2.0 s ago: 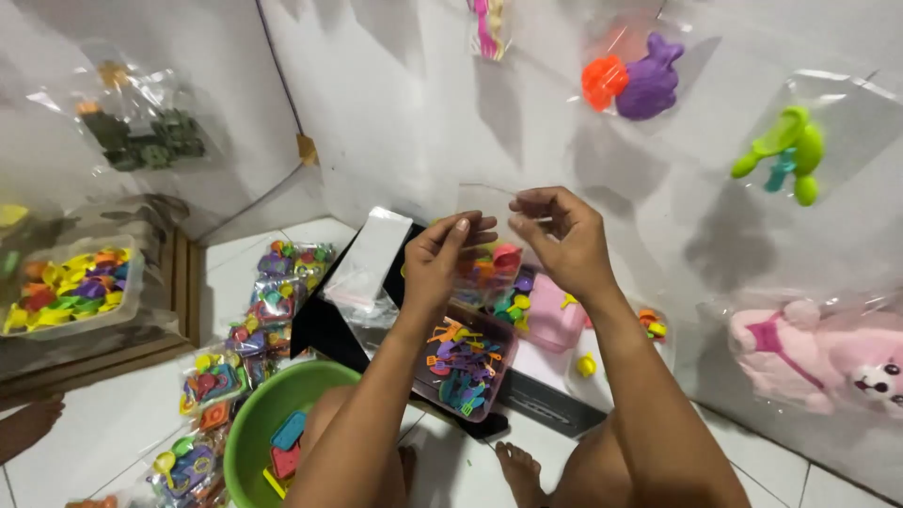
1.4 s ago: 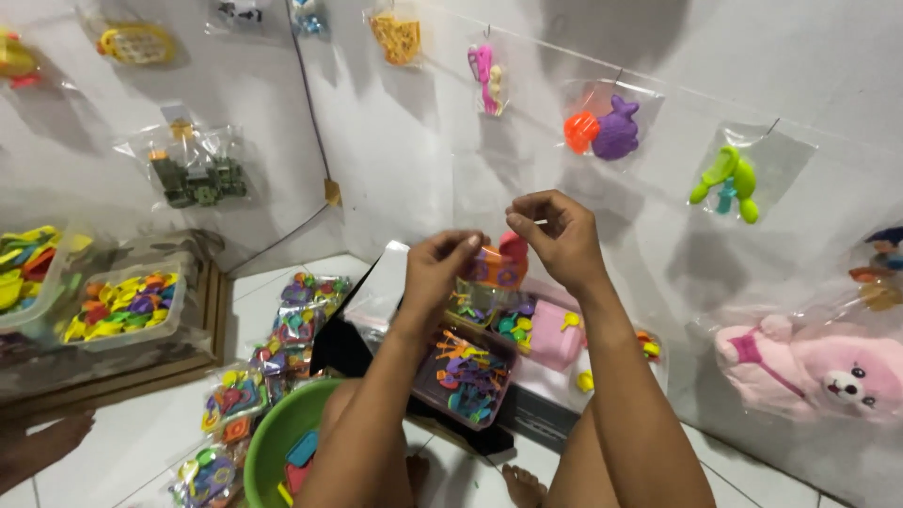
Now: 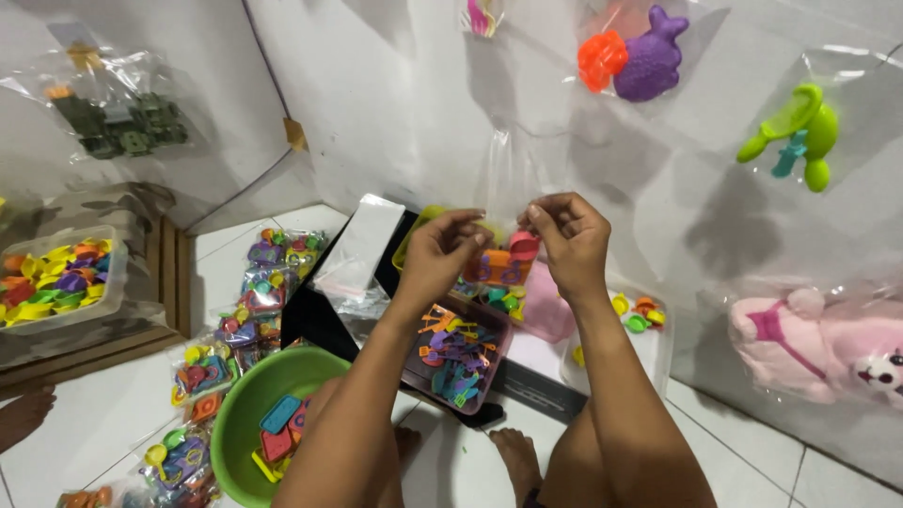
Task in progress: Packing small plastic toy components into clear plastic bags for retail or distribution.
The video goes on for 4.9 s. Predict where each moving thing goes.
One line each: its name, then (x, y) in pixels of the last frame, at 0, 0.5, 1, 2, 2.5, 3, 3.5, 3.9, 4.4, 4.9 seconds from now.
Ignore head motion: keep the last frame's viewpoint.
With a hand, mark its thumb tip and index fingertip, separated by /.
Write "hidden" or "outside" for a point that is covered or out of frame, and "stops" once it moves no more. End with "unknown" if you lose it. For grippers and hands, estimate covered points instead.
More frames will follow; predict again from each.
clear plastic bag with toy kitchen pieces: (505, 219) (490, 226) (478, 224) (479, 226) (481, 236) (487, 232) (488, 226) (483, 216) (482, 228) (478, 236)
yellow toy frying pan: (571, 288) (571, 288) (570, 257) (568, 179) (527, 166) (497, 224) (493, 250) (494, 233) (471, 240) (464, 267)
left hand: (483, 243)/(484, 214) (445, 225)/(456, 220) (449, 225)/(455, 212) (447, 232)/(453, 221) (462, 236)/(468, 225) (460, 230)/(467, 221) (454, 225)/(461, 216) (489, 265)/(465, 211) (483, 256)/(469, 216) (471, 238)/(472, 224)
right hand: (533, 209)/(535, 205) (555, 225)/(555, 229) (550, 301)/(557, 292) (585, 169)/(594, 165) (540, 144)/(548, 145) (523, 156)/(523, 162) (512, 256)/(513, 227) (501, 229)/(511, 215) (490, 242)/(494, 236) (497, 235)/(503, 226)

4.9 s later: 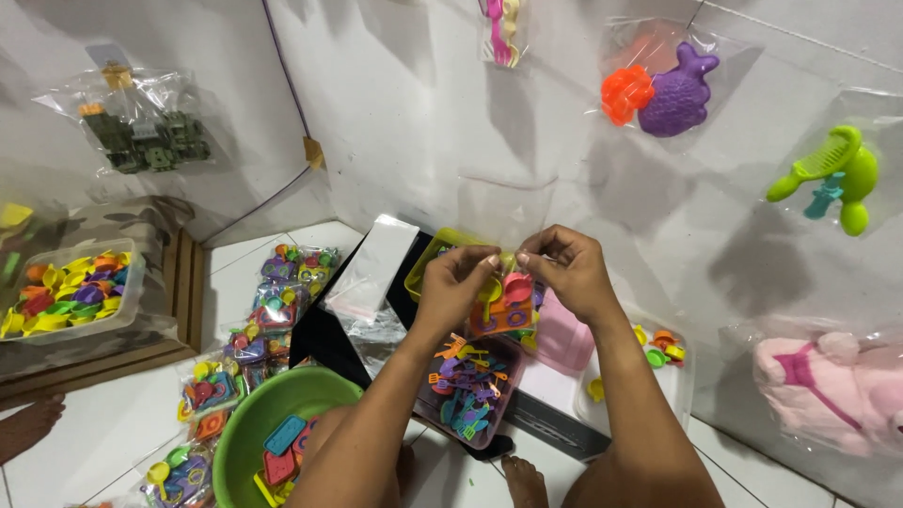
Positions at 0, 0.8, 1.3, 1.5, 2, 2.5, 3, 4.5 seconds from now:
clear plastic bag with toy kitchen pieces: (504, 261) (505, 242) (487, 238) (484, 236) (486, 232) (485, 234) (490, 236) (459, 225)
yellow toy frying pan: (490, 292) (480, 285) (461, 278) (462, 280) (457, 279) (460, 280) (463, 279) (430, 272)
teal toy frying pan: hidden hidden hidden hidden (520, 310) (564, 251) (590, 229) hidden
left hand: (496, 263)/(497, 249) (467, 246)/(477, 239) (449, 242)/(455, 234) (450, 244)/(455, 235) (447, 242)/(454, 234) (451, 243)/(457, 235) (452, 243)/(458, 235) (416, 235)/(423, 227)
right hand: (523, 261)/(528, 252) (522, 254)/(535, 257) (522, 314)/(522, 312) (509, 327)/(508, 316) (528, 315)/(519, 306) (574, 249)/(572, 239) (599, 229)/(609, 218) (492, 297)/(491, 294)

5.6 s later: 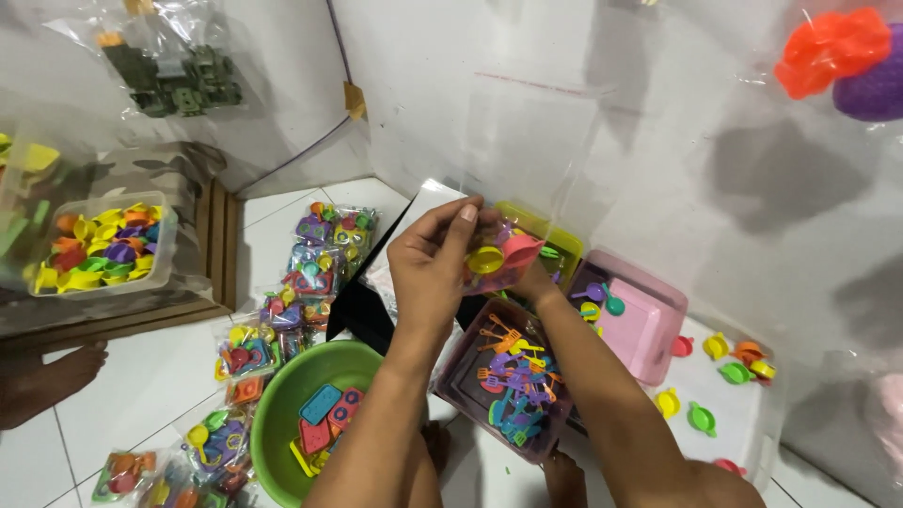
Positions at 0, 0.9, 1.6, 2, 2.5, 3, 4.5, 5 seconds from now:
clear plastic bag with toy kitchen pieces: (522, 190) (507, 183) (513, 182) (560, 211) (614, 235) (619, 241) (592, 218) (586, 228)
yellow toy frying pan: (485, 261) (475, 253) (476, 253) (504, 273) (555, 291) (568, 289) (559, 273) (564, 277)
pair of small yellow toy vegetables: hidden hidden hidden (669, 135) (714, 154) (642, 207) (581, 245) (568, 255)
left hand: (476, 212)/(479, 199) (461, 200)/(468, 190) (467, 201)/(474, 190) (509, 221)/(516, 213) (570, 242)/(573, 234) (581, 240)/(587, 233) (549, 220)/(554, 211) (552, 222)/(558, 214)
right hand: (493, 272)/(498, 244) (528, 275)/(523, 274) (511, 232)/(515, 224) (686, 139)/(687, 128) (728, 153)/(727, 151) (689, 189)/(693, 174) (601, 238)/(604, 228) (596, 231)/(600, 231)

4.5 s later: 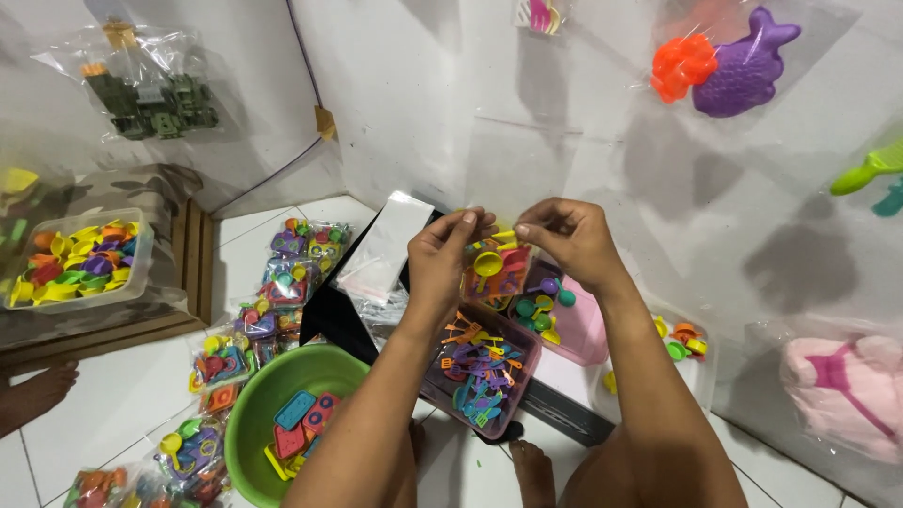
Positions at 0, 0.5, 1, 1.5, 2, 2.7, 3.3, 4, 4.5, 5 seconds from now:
clear plastic bag with toy kitchen pieces: (511, 216) (505, 224) (446, 188) (408, 184) (392, 189) (385, 184) (394, 187) (466, 215) (531, 241) (528, 239)
yellow toy frying pan: (487, 265) (490, 268) (423, 249) (386, 246) (376, 251) (374, 246) (381, 251) (434, 271) (489, 294) (497, 290)
pair of small yellow toy vegetables: (504, 240) (493, 248) (439, 243) (381, 237) (372, 239) (369, 234) (378, 238) (434, 258) (491, 281) (499, 277)
pair of small purple toy vegetables: hidden hidden hidden hidden hidden hidden (473, 248) (559, 155) (585, 157) (560, 174)
left hand: (473, 218)/(480, 211) (475, 220)/(484, 214) (411, 206)/(416, 198) (369, 207)/(377, 200) (355, 211)/(362, 202) (349, 206)/(360, 198) (354, 207)/(365, 200) (427, 224)/(434, 218) (495, 247)/(499, 242) (499, 243)/(504, 237)
right hand: (520, 233)/(523, 224) (514, 227)/(518, 227) (497, 269)/(498, 260) (481, 295)/(483, 290) (470, 275)/(467, 266) (444, 261)/(450, 262) (470, 251)/(473, 245) (567, 159)/(576, 146) (616, 148)/(591, 150) (571, 181)/(572, 163)

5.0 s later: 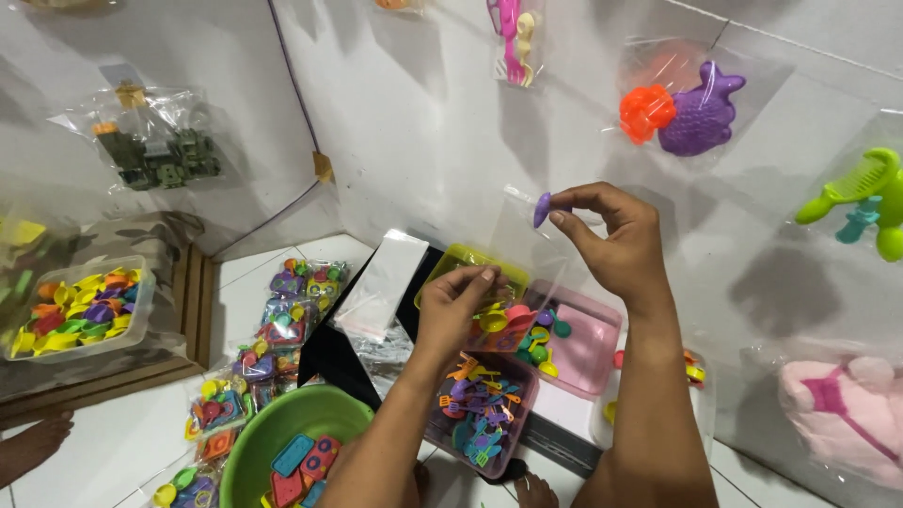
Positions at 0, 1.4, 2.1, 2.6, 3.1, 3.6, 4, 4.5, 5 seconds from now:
yellow toy frying pan: (492, 322) (504, 316) (508, 294) (504, 296) (503, 296) (507, 298) stops
pair of small yellow toy vegetables: (494, 309) (499, 302) (498, 277) stops
pair of small purple toy vegetables: (543, 210) (518, 286) (521, 259) (513, 266) (508, 267) (511, 273) (508, 273) stops
left hand: (493, 276)/(497, 270) (486, 267)/(493, 259) (514, 308)/(506, 269) (512, 310)/(503, 274) (514, 311)/(504, 270) (513, 312)/(505, 269) (513, 313)/(505, 270) (515, 312)/(504, 264) (521, 311)/(508, 264)
right hand: (554, 216)/(554, 201) (532, 298)/(529, 270) (534, 259)/(537, 246) (525, 261)/(529, 251) stops

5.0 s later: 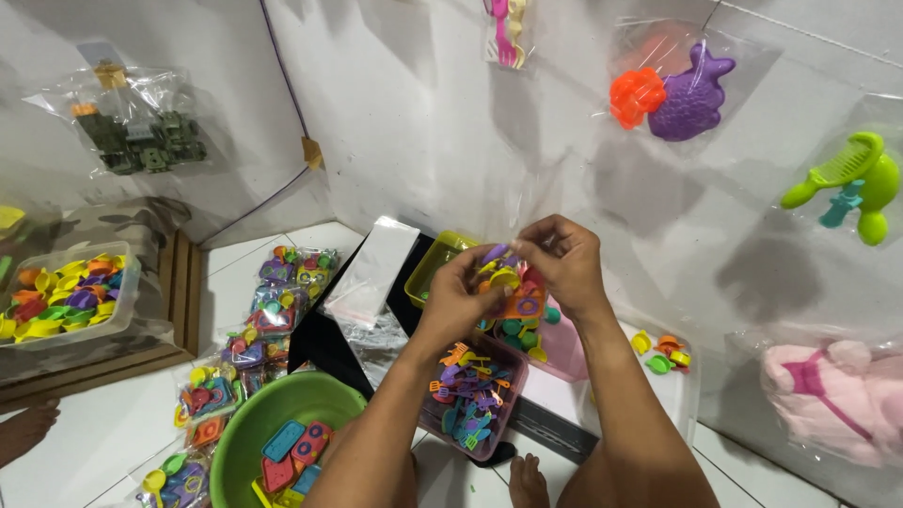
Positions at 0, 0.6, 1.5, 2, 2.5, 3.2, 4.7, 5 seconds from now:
clear plastic bag with toy kitchen pieces: (514, 250) (500, 237) (457, 233) (413, 227) (424, 234) (415, 228) (503, 280) (501, 269)
yellow toy frying pan: (505, 282) (491, 285) (433, 284) (385, 284) (396, 288) (392, 289) (456, 320) (456, 315)
pair of small purple toy vegetables: (497, 254) (487, 260) (438, 265) (389, 262) (399, 268) (393, 268) hidden hidden
purple toy utensil set: hidden hidden hidden hidden (444, 377) (438, 365) (586, 235) (584, 230)
left hand: (513, 295)/(499, 250) (487, 251)/(489, 248) (423, 241)/(425, 229) (370, 235)/(375, 223) (382, 240)/(387, 227) (383, 240)/(386, 228) (476, 276)/(479, 269) (475, 273)/(476, 263)
right hand: (512, 246)/(520, 238) (523, 232)/(517, 234) (508, 235)/(502, 241) (504, 288)/(505, 276) (466, 317)/(466, 304) (450, 361)/(442, 357) (580, 228)/(584, 213) (560, 250)/(581, 208)

